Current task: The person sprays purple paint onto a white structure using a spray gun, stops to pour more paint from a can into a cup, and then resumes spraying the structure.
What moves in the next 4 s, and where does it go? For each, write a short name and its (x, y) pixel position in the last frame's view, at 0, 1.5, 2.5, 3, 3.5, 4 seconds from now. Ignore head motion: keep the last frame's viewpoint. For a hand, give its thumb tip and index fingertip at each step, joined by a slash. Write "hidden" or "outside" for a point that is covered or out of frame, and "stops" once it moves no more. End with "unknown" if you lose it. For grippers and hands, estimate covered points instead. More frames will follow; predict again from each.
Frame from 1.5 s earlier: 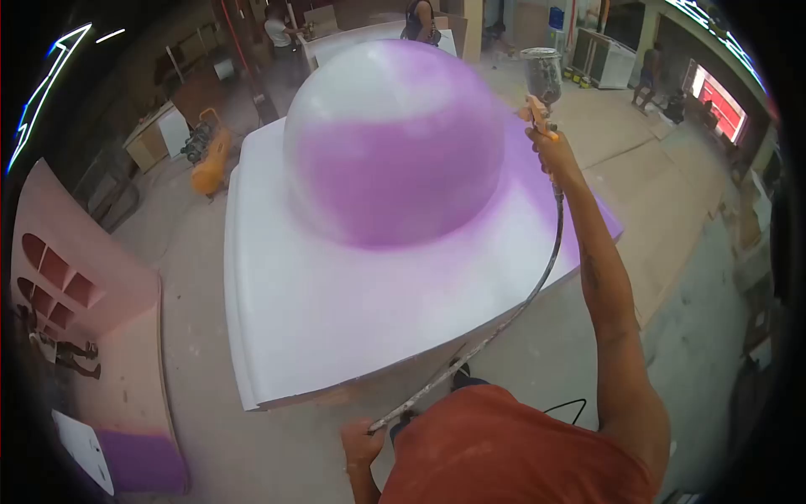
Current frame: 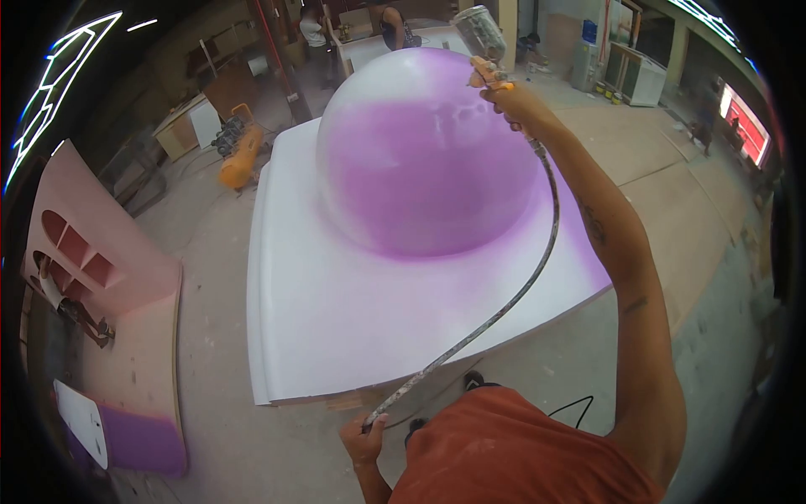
orange spray gun with metal cup: (487, 71) (447, 13) (443, 1) (527, 31) (626, 391) outside
paint-stained air hose: (509, 306) (485, 247) (493, 230) (501, 283) (526, 424) outside
round foil-covered cup lid: (470, 14) outside outside outside (672, 363) (637, 498)
left hand: (386, 415)/(374, 421) (369, 405)/(359, 421) (387, 396)/(377, 393) (365, 402)/(356, 404) (429, 416)/(425, 412) (588, 474)/(592, 461)
right hand: (483, 93)/(491, 99) (437, 28)/(446, 30) (436, 16)/(440, 23) (512, 48)/(522, 59) (604, 400)/(609, 388) outside

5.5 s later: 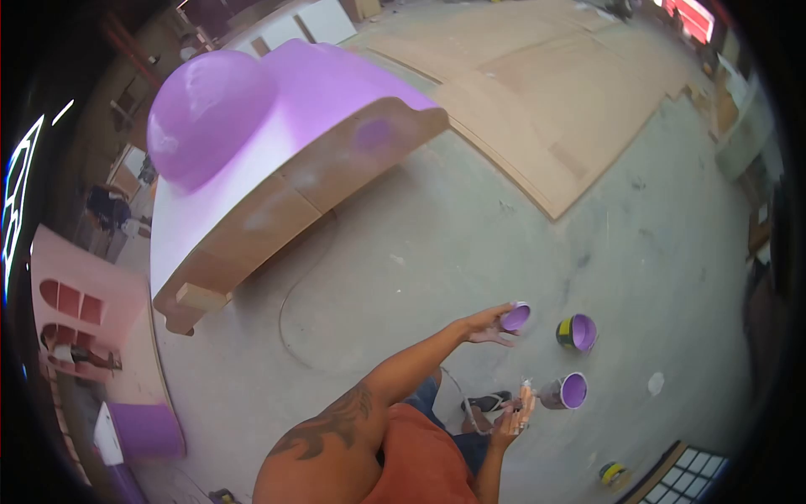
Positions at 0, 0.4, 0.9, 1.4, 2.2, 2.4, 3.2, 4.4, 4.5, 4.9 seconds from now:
orange spray gun with metal cup: (531, 398) (550, 389) (537, 398) (530, 397) (526, 391) stops
paint-stained air hose: (461, 393) (518, 377) (511, 382) (503, 392) (495, 395) stops
round foil-covered cup lid: (515, 318) (514, 346) stops
open can of purple paint: (577, 333) (577, 333) (577, 333) (560, 345) (554, 336) (555, 339) (573, 351) (577, 358) stops
left hand: (513, 305)/(525, 315) (524, 336)/(515, 345) (566, 313)/(565, 305) (568, 336)/(576, 338) (555, 327)/(559, 323) (557, 330)/(565, 328) (567, 342)/(573, 341) (565, 349)/(575, 345) stops
right hand: (510, 407)/(522, 395) (537, 391)/(543, 385) (525, 398)/(531, 393) (520, 398)/(522, 393) (518, 395)/(519, 392) (515, 395)/(516, 392) (518, 390)/(518, 388) stops

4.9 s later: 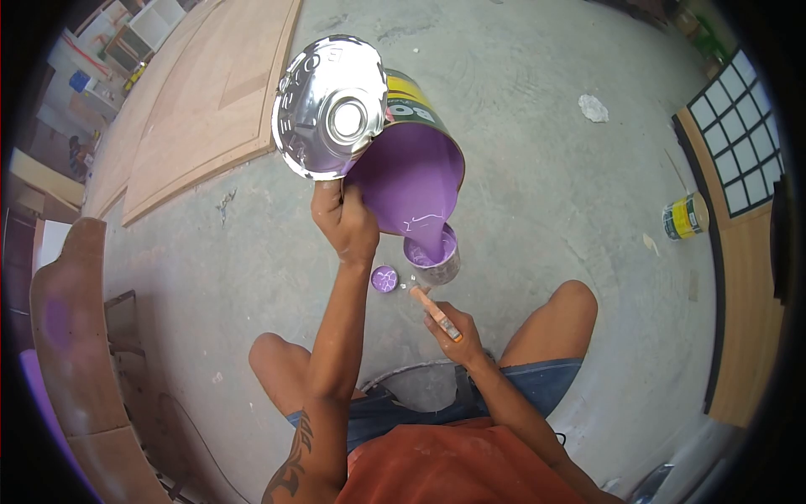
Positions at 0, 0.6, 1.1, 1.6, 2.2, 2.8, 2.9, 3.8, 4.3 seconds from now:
orange spray gun with metal cup: (431, 302) (431, 306) (444, 307) (445, 299) (399, 316) hidden hidden hidden hidden
paint-stained air hose: (408, 367) (415, 363) (401, 351) (386, 357) (344, 391) hidden hidden hidden hidden
round foil-covered cup lid: (384, 280) (384, 280) (384, 280) (375, 278) (193, 260) hidden hidden hidden hidden
open can of purple paint: (403, 159) (388, 166) (407, 204) stops
left hand: (350, 182)/(348, 149) (355, 177)/(359, 154) (384, 203)/(386, 189) (390, 295)/(389, 264) (272, 245)/(259, 230) unknown
right hand: (428, 320)/(428, 308) (428, 321)/(429, 310) (439, 324)/(438, 314) (437, 327)/(436, 317) (396, 351)/(396, 334) unknown

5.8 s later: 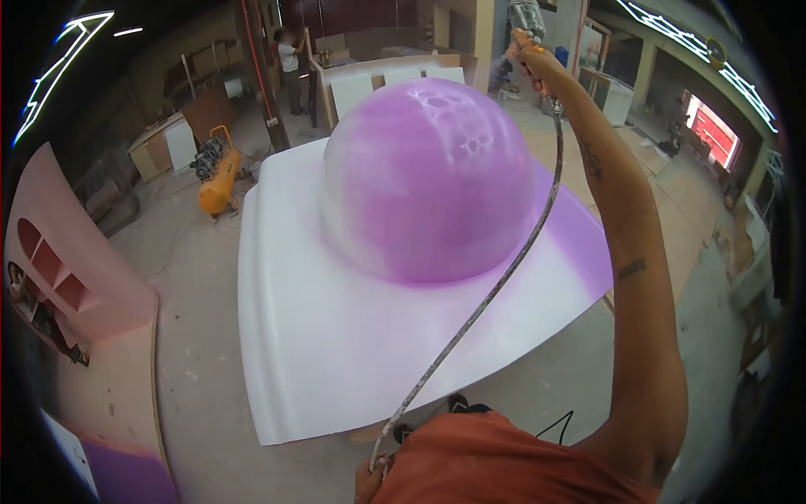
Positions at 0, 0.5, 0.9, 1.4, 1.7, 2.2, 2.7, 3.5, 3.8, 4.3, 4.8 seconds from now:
orange spray gun with metal cup: (525, 44) (498, 39) (462, 25) (470, 46) (497, 55) (501, 63) (474, 50) (524, 95) (500, 95) (548, 112) (539, 122)
paint-stained air hose: (494, 295) (494, 288) (483, 279) (490, 291) (492, 298) (504, 284) (510, 284) (515, 300) (484, 323) (522, 318) (519, 334)
round foil-covered cup lid: (523, 4) (502, 3) (485, 4) (460, 6) (494, 14) (497, 23) (467, 7) (522, 48) (495, 41) (547, 63) (534, 67)
left hand: (388, 464)/(388, 462) (390, 456)/(388, 451) (391, 466)/(389, 463) (380, 450)/(373, 442) (365, 429)/(357, 418) (401, 390)/(394, 373) (451, 404)/(443, 398) (399, 416)/(392, 426) (368, 445)/(363, 457) (394, 432)/(380, 443) (386, 438)/(372, 450)
right hand: (514, 53)/(518, 63) (489, 55)/(495, 60) (452, 40)/(456, 47) (457, 58)/(471, 68) (484, 65)/(491, 75) (493, 77)/(499, 84) (466, 63)/(478, 75) (517, 108)/(522, 117) (494, 114)/(502, 124) (539, 125)/(544, 133) (532, 143)/(541, 153)

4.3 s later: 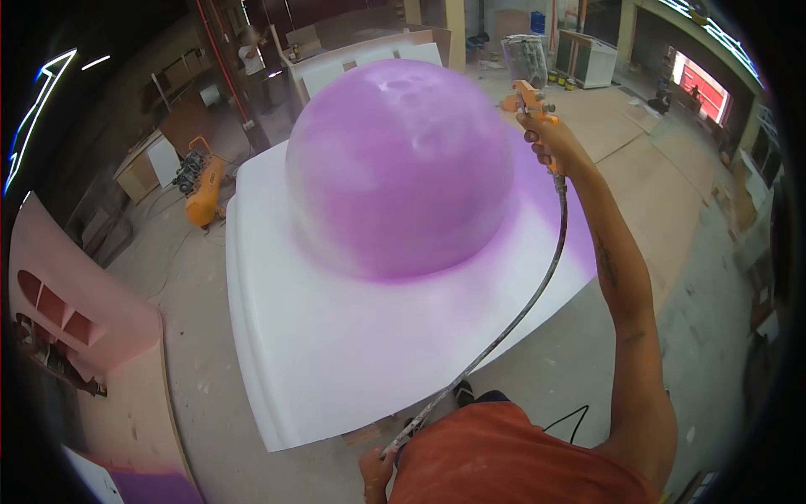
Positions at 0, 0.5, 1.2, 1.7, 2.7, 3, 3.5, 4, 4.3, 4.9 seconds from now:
orange spray gun with metal cup: (529, 100) (519, 117) (538, 141) (527, 166) (572, 170) (538, 213) (521, 248) (578, 197) (515, 267) (560, 248)
paint-stained air hose: (518, 321) (515, 340) (507, 349) (492, 366) (516, 356) (487, 389) (471, 412) (513, 364) (467, 420) (498, 406)
round foil-covered cup lid: (523, 39) (507, 47) (539, 79) (524, 96) (579, 111) (541, 141) (525, 177) (590, 137) (518, 192) (572, 186)
left hand: (395, 448)/(384, 458) (387, 456)/(376, 467) (383, 452)/(366, 461) (368, 453)/(361, 454) (415, 450)/(398, 462) (383, 465)/(371, 479) (361, 468)/(351, 481) (416, 449)/(399, 462) (366, 467)/(356, 478) (398, 458)/(384, 469)
right hand: (519, 116)/(526, 125) (512, 145)/(523, 155) (529, 162)/(535, 171) (518, 193)/(525, 203) (560, 185)/(562, 197) (529, 243)/(534, 256) (510, 275)/(518, 287) (567, 216)/(569, 227) (506, 295)/(510, 308) (548, 272)/(554, 282)

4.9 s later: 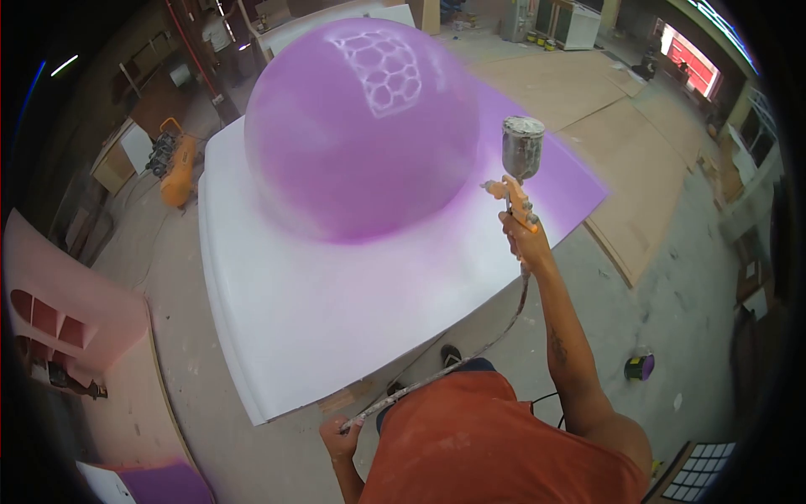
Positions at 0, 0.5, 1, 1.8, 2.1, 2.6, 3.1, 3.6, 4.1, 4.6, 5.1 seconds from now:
orange spray gun with metal cup: (514, 192) (504, 201) (436, 262) (503, 214) (428, 267) (505, 230) (541, 177) (456, 275) (538, 196) (526, 211) (431, 284)
paint-stained air hose: (460, 364) (446, 364) (393, 401) (448, 367) (400, 409) (455, 383) (486, 335) (422, 418) (490, 346) (475, 363) (411, 430)
round foil-covered cup lid: (524, 126) (516, 135) (441, 185) (513, 154) (428, 194) (512, 171) (551, 128) (456, 210) (547, 148) (534, 161) (430, 216)
left hand: (358, 419)/(346, 431) (335, 422)/(333, 436) (290, 436)/(295, 446) (358, 419)/(354, 435) (316, 445)/(317, 459) (373, 434)/(366, 448) (409, 417)/(403, 433) (337, 456)/(341, 468) (418, 414)/(407, 429) (391, 427)/(389, 442) (329, 469)/(334, 480)
right hand: (502, 217)/(509, 228) (491, 226)/(496, 236) (426, 290)/(435, 302) (494, 236)/(497, 246) (419, 292)/(426, 303) (493, 251)/(497, 261) (529, 195)/(532, 206) (450, 301)/(459, 311) (525, 213)/(531, 221) (516, 228)/(519, 238) (425, 303)/(419, 305)

